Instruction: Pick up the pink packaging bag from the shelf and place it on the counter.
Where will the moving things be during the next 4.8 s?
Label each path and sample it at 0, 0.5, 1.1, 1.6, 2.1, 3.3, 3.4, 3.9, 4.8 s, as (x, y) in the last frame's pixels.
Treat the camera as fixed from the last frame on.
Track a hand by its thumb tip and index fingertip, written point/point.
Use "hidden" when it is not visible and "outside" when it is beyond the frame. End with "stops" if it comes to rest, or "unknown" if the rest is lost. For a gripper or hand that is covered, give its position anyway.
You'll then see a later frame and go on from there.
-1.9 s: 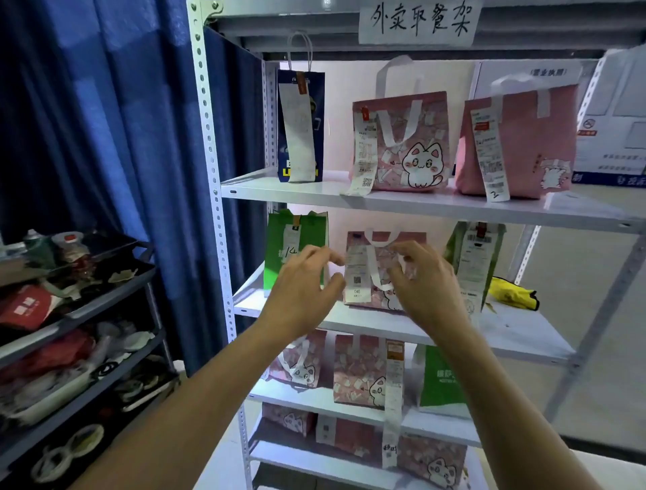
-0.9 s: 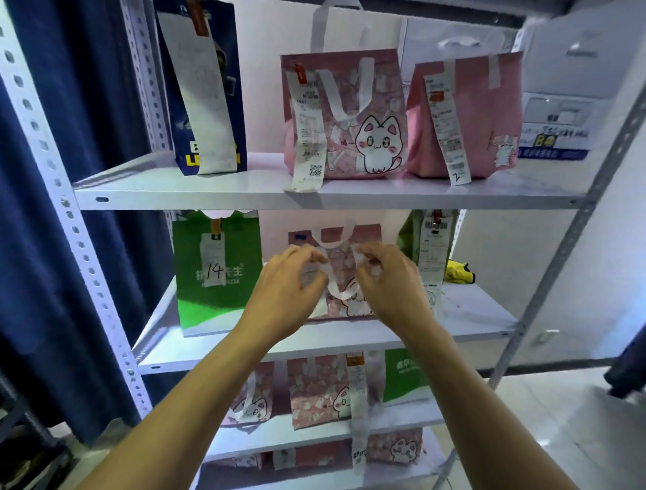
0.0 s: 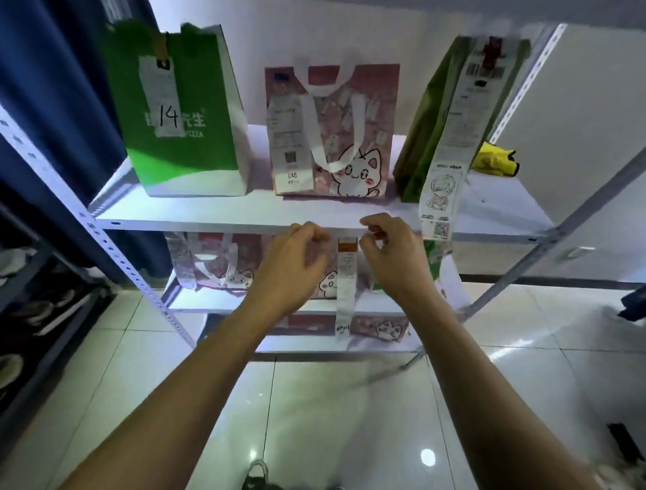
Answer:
pink cat-print bag with long receipt: (333, 271) (333, 271) (314, 260) (327, 278) (400, 306) outside outside outside outside
left hand: (325, 254)/(329, 244) (300, 300)/(298, 281) (286, 287)/(281, 276) (291, 297)/(288, 275) (355, 318)/(353, 291) outside outside outside outside
right hand: (365, 238)/(362, 228) (342, 296)/(347, 277) (343, 287)/(349, 273) (350, 319)/(362, 303) (432, 357)/(455, 336) outside outside outside outside

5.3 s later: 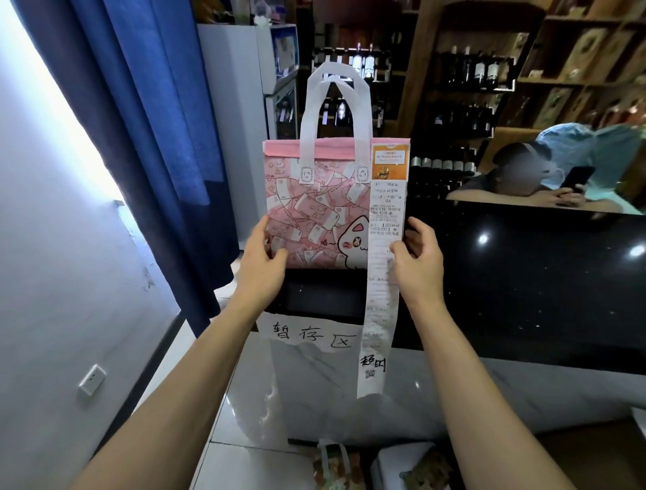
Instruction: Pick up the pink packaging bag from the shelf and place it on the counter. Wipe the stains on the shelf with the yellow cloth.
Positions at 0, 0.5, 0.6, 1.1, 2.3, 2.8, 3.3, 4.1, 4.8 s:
left hand: (286, 249)/(277, 211) (277, 279)/(279, 254) (270, 295)/(277, 273) outside/(155, 468) unknown
right hand: (394, 241)/(409, 219) (371, 268)/(374, 244) (352, 278)/(348, 257) (210, 408)/(194, 406) unknown

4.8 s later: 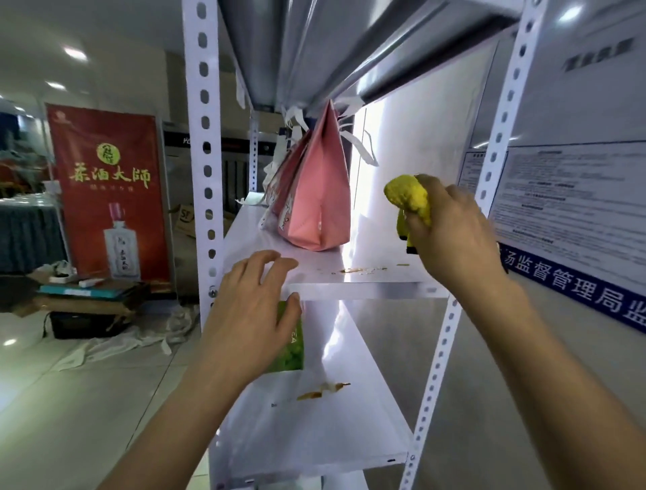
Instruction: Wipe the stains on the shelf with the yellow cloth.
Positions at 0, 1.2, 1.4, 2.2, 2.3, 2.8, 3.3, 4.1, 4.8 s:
yellow cloth with black trim: (410, 205) (301, 288) (267, 267) (308, 275) (313, 280) (330, 277) (373, 256) (302, 284) (384, 282)
left hand: (292, 296)/(292, 268) (249, 321)/(260, 299) (247, 313)/(254, 278) (271, 306)/(279, 278) (271, 305)/(276, 276) (265, 301)/(270, 280) (271, 307)/(275, 282) (264, 298)/(273, 278) (263, 315)/(271, 282)
right hand: (411, 211)/(420, 178) (280, 266)/(298, 279) (241, 250)/(257, 270) (299, 254)/(310, 271) (305, 257)/(316, 274) (318, 252)/(328, 270) (355, 250)/(369, 276) (289, 260)/(293, 268) (367, 266)/(381, 286)

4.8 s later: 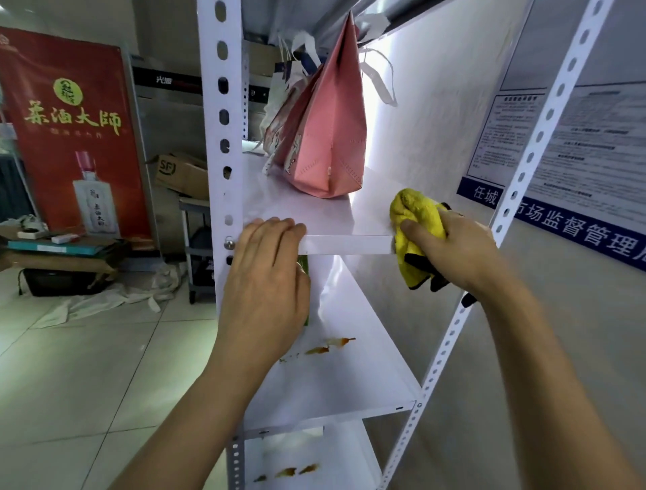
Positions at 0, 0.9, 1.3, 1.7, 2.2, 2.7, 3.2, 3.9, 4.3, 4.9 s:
yellow cloth with black trim: (419, 234) (383, 350) (367, 343) (347, 346) (319, 352) (275, 369) (276, 376) (346, 327) (349, 315) (348, 381)
left hand: (287, 269)/(294, 233) (308, 409)/(313, 372) (297, 442)/(300, 404) (290, 442)/(296, 406) (278, 449)/(280, 419) (274, 454)/(279, 427) (272, 450)/(280, 436) (288, 437)/(288, 411) (305, 423)/(294, 389) (299, 442)/(293, 399)
right hand: (404, 216)/(413, 239) (385, 336)/(379, 344) (348, 336)/(356, 323) (328, 346)/(329, 327) (302, 360)/(301, 338) (259, 386)/(255, 362) (265, 389)/(263, 365) (327, 333)/(340, 317) (330, 317)/(344, 304) (331, 396)/(332, 373)

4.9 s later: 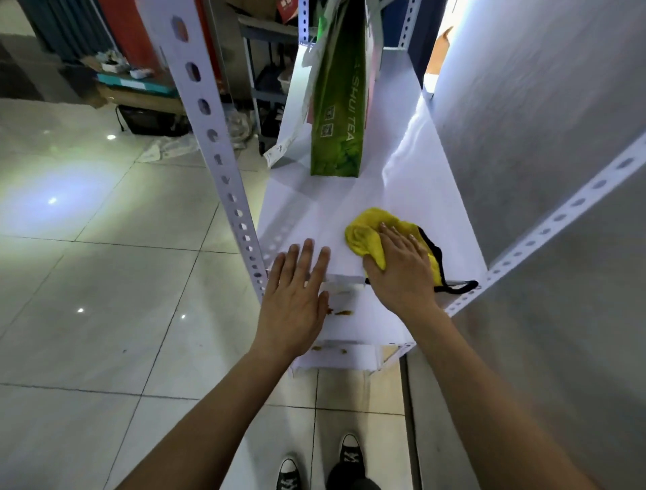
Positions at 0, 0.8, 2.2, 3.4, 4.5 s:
yellow cloth with black trim: (392, 245) (380, 358) (330, 332) (301, 331) (301, 331)
left hand: (323, 294)/(321, 252) (312, 407)/(312, 362) (298, 372)/(303, 347) (316, 349)/(303, 327) (303, 358)/(306, 346)
right hand: (367, 257)/(375, 234) (383, 367)/(381, 347) (323, 348)/(324, 333) (318, 348)/(305, 325) (303, 353)/(303, 323)

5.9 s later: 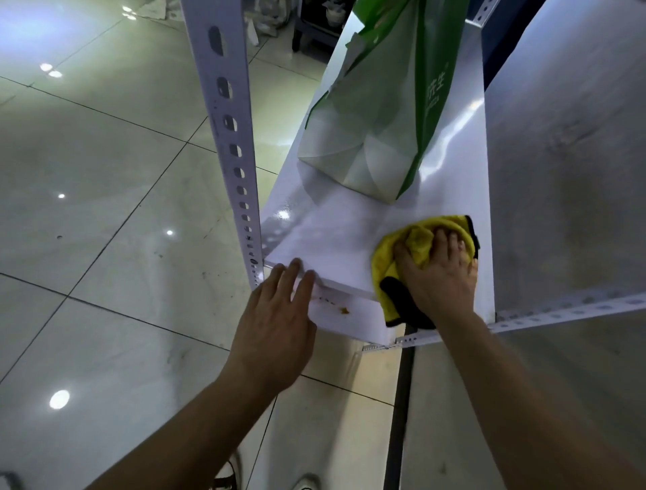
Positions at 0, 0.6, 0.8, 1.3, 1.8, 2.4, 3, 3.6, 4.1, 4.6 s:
yellow cloth with black trim: (422, 263) (419, 283) (422, 264) (404, 269) (397, 322) (359, 331) (331, 318) (286, 301) (304, 306) (361, 293)
left hand: (306, 313)/(310, 266) (311, 324)/(308, 267) (305, 321)/(307, 265) (297, 324)/(305, 270) (297, 371)/(305, 320) (302, 371)/(308, 334) (292, 342)/(295, 316) (278, 342)/(279, 314) (276, 341)/(280, 315) (290, 338)/(297, 314)
right hand: (403, 246)/(442, 228) (418, 281)/(426, 255) (425, 247)/(431, 226) (406, 262)/(413, 245) (409, 345)/(410, 325) (366, 332)/(359, 319) (320, 326)/(321, 311) (282, 299)/(275, 290) (300, 310)/(295, 298) (349, 289)/(358, 276)

